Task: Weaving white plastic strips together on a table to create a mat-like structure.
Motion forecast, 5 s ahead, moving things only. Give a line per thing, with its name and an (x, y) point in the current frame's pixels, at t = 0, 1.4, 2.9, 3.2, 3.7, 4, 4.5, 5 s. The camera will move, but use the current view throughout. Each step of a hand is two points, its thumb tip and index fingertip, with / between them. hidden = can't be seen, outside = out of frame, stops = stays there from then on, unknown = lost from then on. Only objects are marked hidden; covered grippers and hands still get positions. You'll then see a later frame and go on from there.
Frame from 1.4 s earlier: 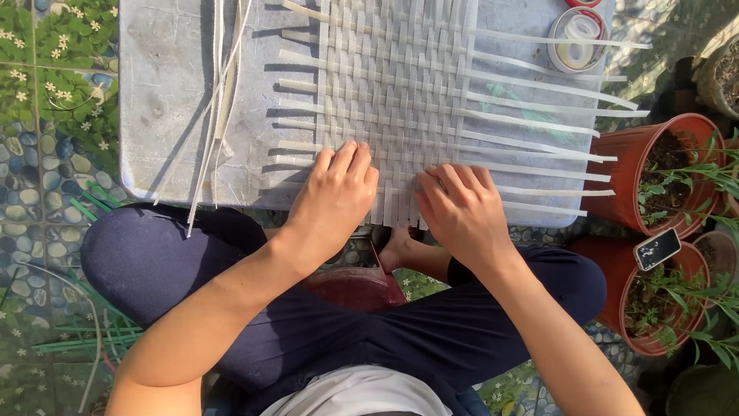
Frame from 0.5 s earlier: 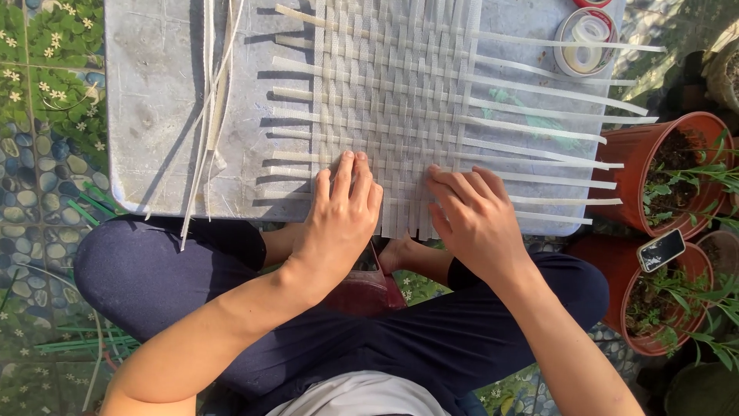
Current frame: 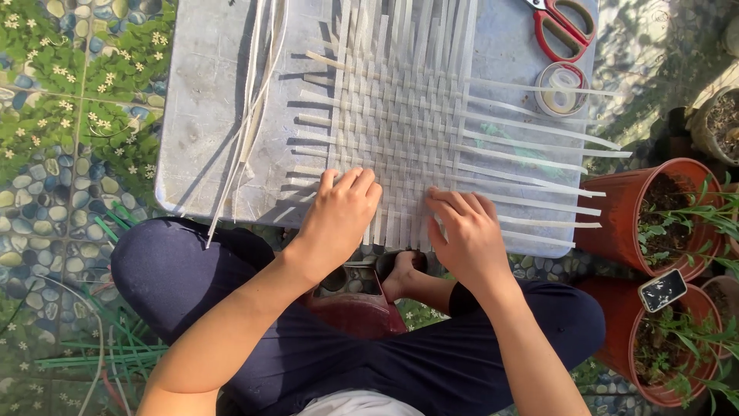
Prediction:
long white plastic strip: hidden hidden (269, 55) (275, 48) (263, 60) (268, 70) (259, 63) (122, 51)
left hand: (367, 202)/(367, 199) (386, 181)/(378, 145) (251, 127)/(239, 121) (249, 128)/(243, 124) (236, 114)/(226, 107) (261, 129)/(242, 122) (237, 112)/(232, 120) (135, 98)/(139, 90)
right hand: (431, 217)/(428, 203) (413, 176)/(449, 138) (416, 183)/(442, 151) stops

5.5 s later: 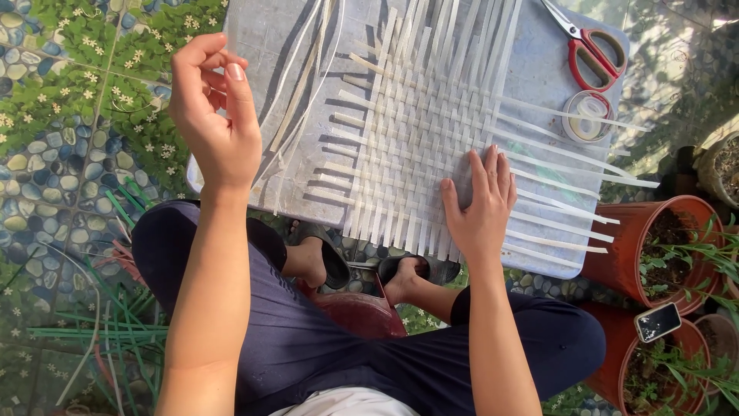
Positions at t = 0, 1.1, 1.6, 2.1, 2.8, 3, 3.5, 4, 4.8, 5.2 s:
long white plastic strip: (233, 21) (301, 37) (351, 42) (624, 250) (613, 223) (589, 153) (578, 142) (565, 129) (545, 121) (516, 127)
left hand: (230, 65)/(228, 47) (220, 90)/(232, 72) (288, 99)/(293, 84) (423, 219)/(435, 211) (433, 252)/(422, 259) (405, 218)/(397, 228) (376, 184)/(369, 158) (366, 181)/(365, 166) (366, 171)/(366, 171) (364, 172)/(365, 174)
right hand: (447, 182)/(471, 153) (448, 179)/(471, 152) (447, 179)/(469, 152) (470, 244)/(455, 197) (476, 243)/(449, 248) (500, 239)/(482, 242) (523, 214)/(505, 208) (526, 219)/(507, 212) (519, 220)/(528, 196) (511, 207)/(516, 186)

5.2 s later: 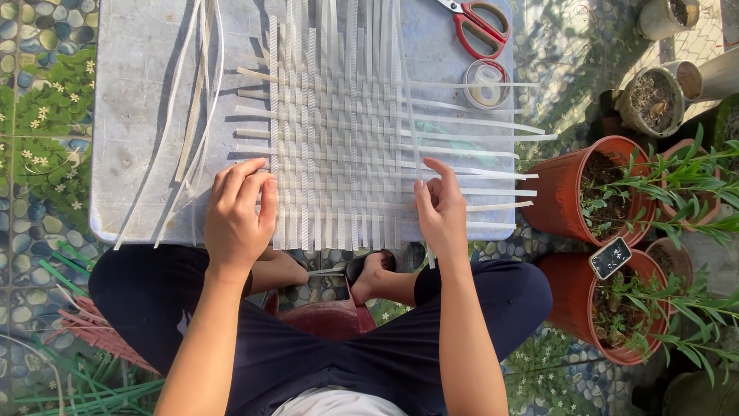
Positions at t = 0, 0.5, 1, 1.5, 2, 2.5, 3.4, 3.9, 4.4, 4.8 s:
long white plastic strip: (409, 104) (423, 98) (404, 112) (403, 122) (426, 131) (415, 182) (329, 273) (511, 299) (449, 333) (439, 333)
left hand: (269, 179)/(271, 181) (269, 182)/(272, 183) (270, 181)/(272, 184) (273, 182)/(274, 185) (220, 186)/(249, 173) (348, 255)/(369, 218) (359, 274)/(364, 321) (354, 287)/(352, 306) (413, 227)/(423, 215) (415, 225)/(420, 213)
right hand: (423, 181)/(426, 161) (427, 183)/(425, 161) (414, 185)/(412, 165) (409, 186)/(413, 166) (437, 185)/(434, 172) (450, 311)/(437, 294) (400, 365)/(394, 324) (532, 326)/(517, 328) (452, 332)/(440, 325) (441, 310)/(434, 297)

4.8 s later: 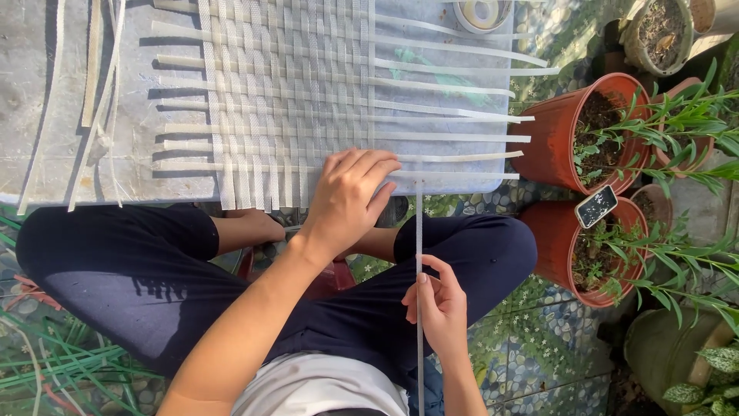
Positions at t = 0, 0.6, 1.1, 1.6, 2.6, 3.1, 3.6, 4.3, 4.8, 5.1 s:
long white plastic strip: (419, 298) (415, 284) (404, 274) (422, 272) (416, 260) stops
left hand: (393, 183)/(399, 168) (370, 140)/(403, 121) (379, 136)/(401, 119) (375, 115)/(395, 105) (399, 101)/(392, 109) (396, 99)/(398, 108) (375, 120)/(411, 86) (384, 110)/(412, 78) stops
right hand: (421, 274)/(414, 260) (418, 252)/(410, 234) (407, 238)/(403, 220) (427, 239)/(425, 217) (416, 239)/(421, 214) (415, 243)/(419, 216) (415, 243)/(416, 220) stops

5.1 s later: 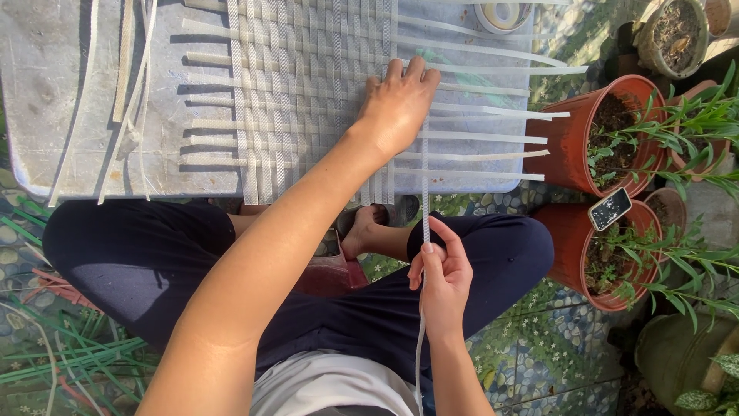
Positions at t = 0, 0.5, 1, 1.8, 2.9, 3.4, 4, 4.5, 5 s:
long white plastic strip: (426, 260) (424, 253) (422, 251) (424, 242) (426, 237) (426, 235) (427, 228) stops
left hand: (396, 109)/(428, 80) (394, 108)/(423, 85) (392, 109)/(425, 87) (409, 65)/(407, 52) (385, 72)/(408, 62) (389, 69)/(409, 60) (403, 54)/(419, 56) (407, 47)/(431, 52) (380, 19)/(412, 9)
right hand: (427, 242)/(426, 219) (424, 228)/(422, 213) (422, 218)/(422, 202) (427, 241)/(419, 228) (431, 236)/(420, 221) (429, 222)/(421, 207) (430, 237)/(420, 225) stops

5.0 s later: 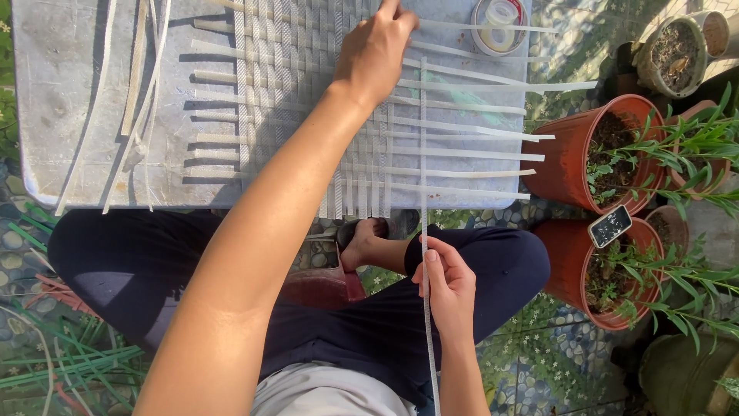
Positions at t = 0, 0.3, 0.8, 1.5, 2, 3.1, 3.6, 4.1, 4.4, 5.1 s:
long white plastic strip: (424, 236) (425, 228) (425, 224) (422, 220) (426, 212) (424, 200) (415, 146) (416, 140) (406, 136) (412, 141)
left hand: (380, 39)/(411, 30) (400, 25)/(396, 48) (393, 33)/(406, 30) (399, 32)/(410, 43) (397, 48)/(417, 23) (408, 111)/(392, 52) (395, 115)/(386, 55) stops
right hand: (431, 251)/(419, 238) (429, 254)/(423, 240) (429, 248)/(424, 235) (425, 233)/(421, 221) (429, 232)/(426, 217) (430, 277)/(417, 262) (420, 227)/(403, 223) (420, 234)/(406, 229) (395, 237)/(380, 234) (416, 239)/(403, 242)

